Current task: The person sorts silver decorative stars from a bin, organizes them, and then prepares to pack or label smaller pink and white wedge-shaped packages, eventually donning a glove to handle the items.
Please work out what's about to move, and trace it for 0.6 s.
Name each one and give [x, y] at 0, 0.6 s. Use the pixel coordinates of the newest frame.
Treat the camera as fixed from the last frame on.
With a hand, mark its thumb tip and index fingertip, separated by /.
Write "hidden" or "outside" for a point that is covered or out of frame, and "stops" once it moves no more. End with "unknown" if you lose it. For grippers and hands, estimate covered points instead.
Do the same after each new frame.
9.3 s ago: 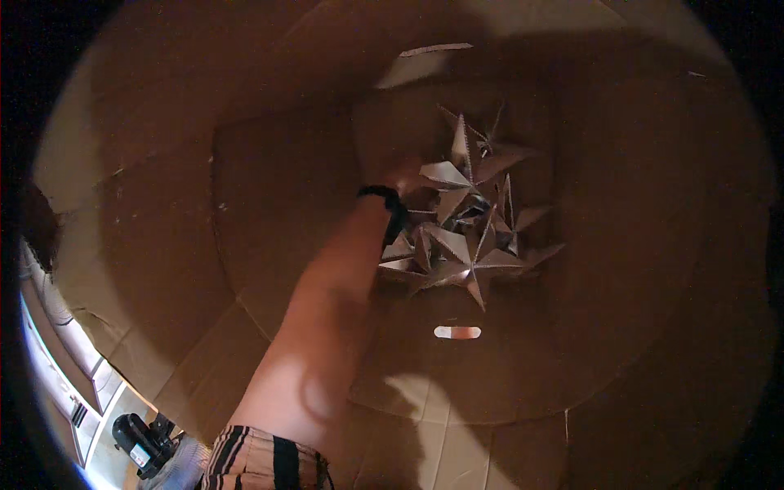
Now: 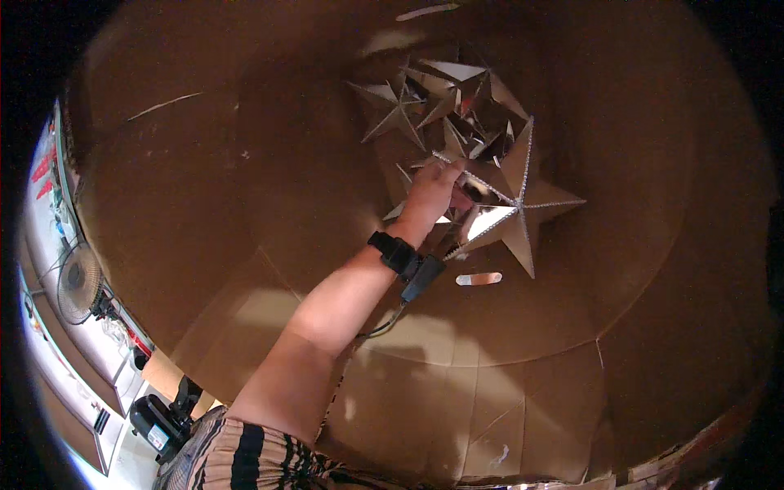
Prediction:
silver decorative star: [519, 206] [513, 222]
left hand: [456, 162]/[461, 179] [447, 184]/[450, 193]

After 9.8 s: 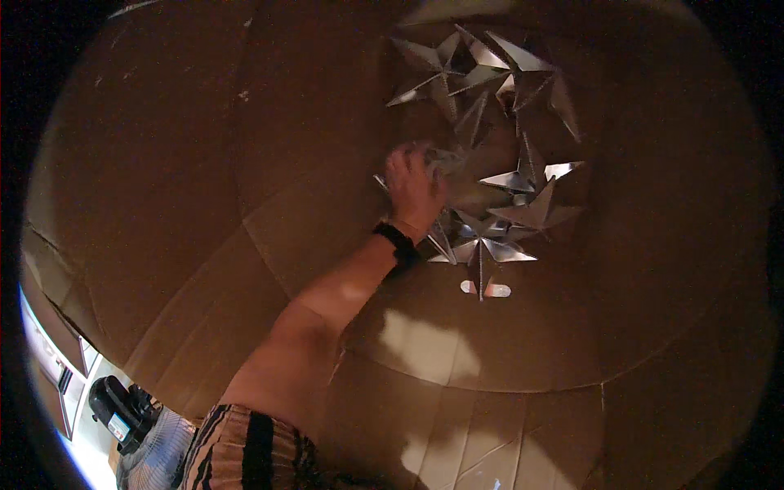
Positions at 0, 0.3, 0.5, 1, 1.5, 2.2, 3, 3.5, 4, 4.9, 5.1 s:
silver decorative star: [539, 225] [539, 225] [539, 225] [542, 195] [563, 164] [617, 236] [514, 154] [496, 166] [516, 185] stops
left hand: [445, 174]/[437, 153] [499, 192]/[505, 182] [490, 182]/[489, 175] [506, 201]/[499, 189] [484, 200]/[464, 184] [492, 282]/[509, 330] [459, 186]/[468, 221] [481, 194]/[471, 201] [469, 248]/[479, 211] [272, 381]/[281, 354] [192, 468]/[200, 431]

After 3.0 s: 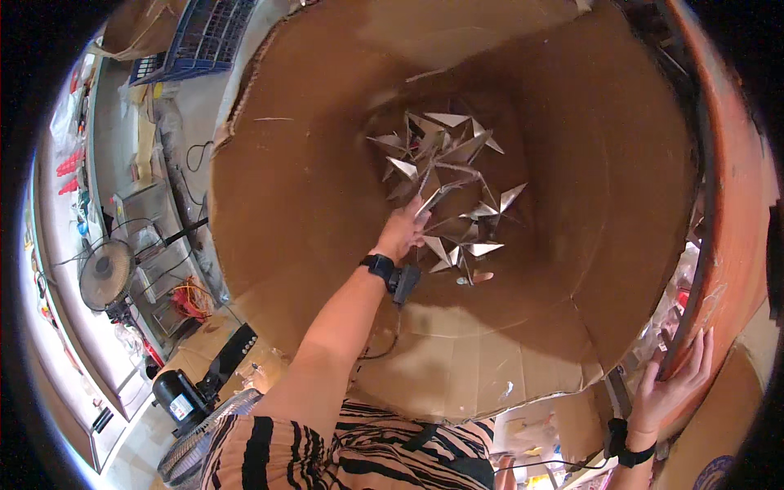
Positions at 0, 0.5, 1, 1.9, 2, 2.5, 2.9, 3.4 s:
silver decorative star: [441, 171] [453, 192] [470, 200] stops
left hand: [420, 197]/[433, 216] [448, 211]/[447, 221] [455, 254]/[454, 226] [339, 284]/[342, 282] [292, 307]/[301, 294] [216, 419]/[224, 414] [298, 469]/[310, 465] outside
right hand: [671, 355]/[705, 332] [656, 357]/[708, 335] [663, 356]/[708, 336] [660, 331]/[696, 308] [665, 330]/[700, 308] [534, 432]/[547, 413] [521, 463]/[533, 453] [493, 462]/[499, 458]

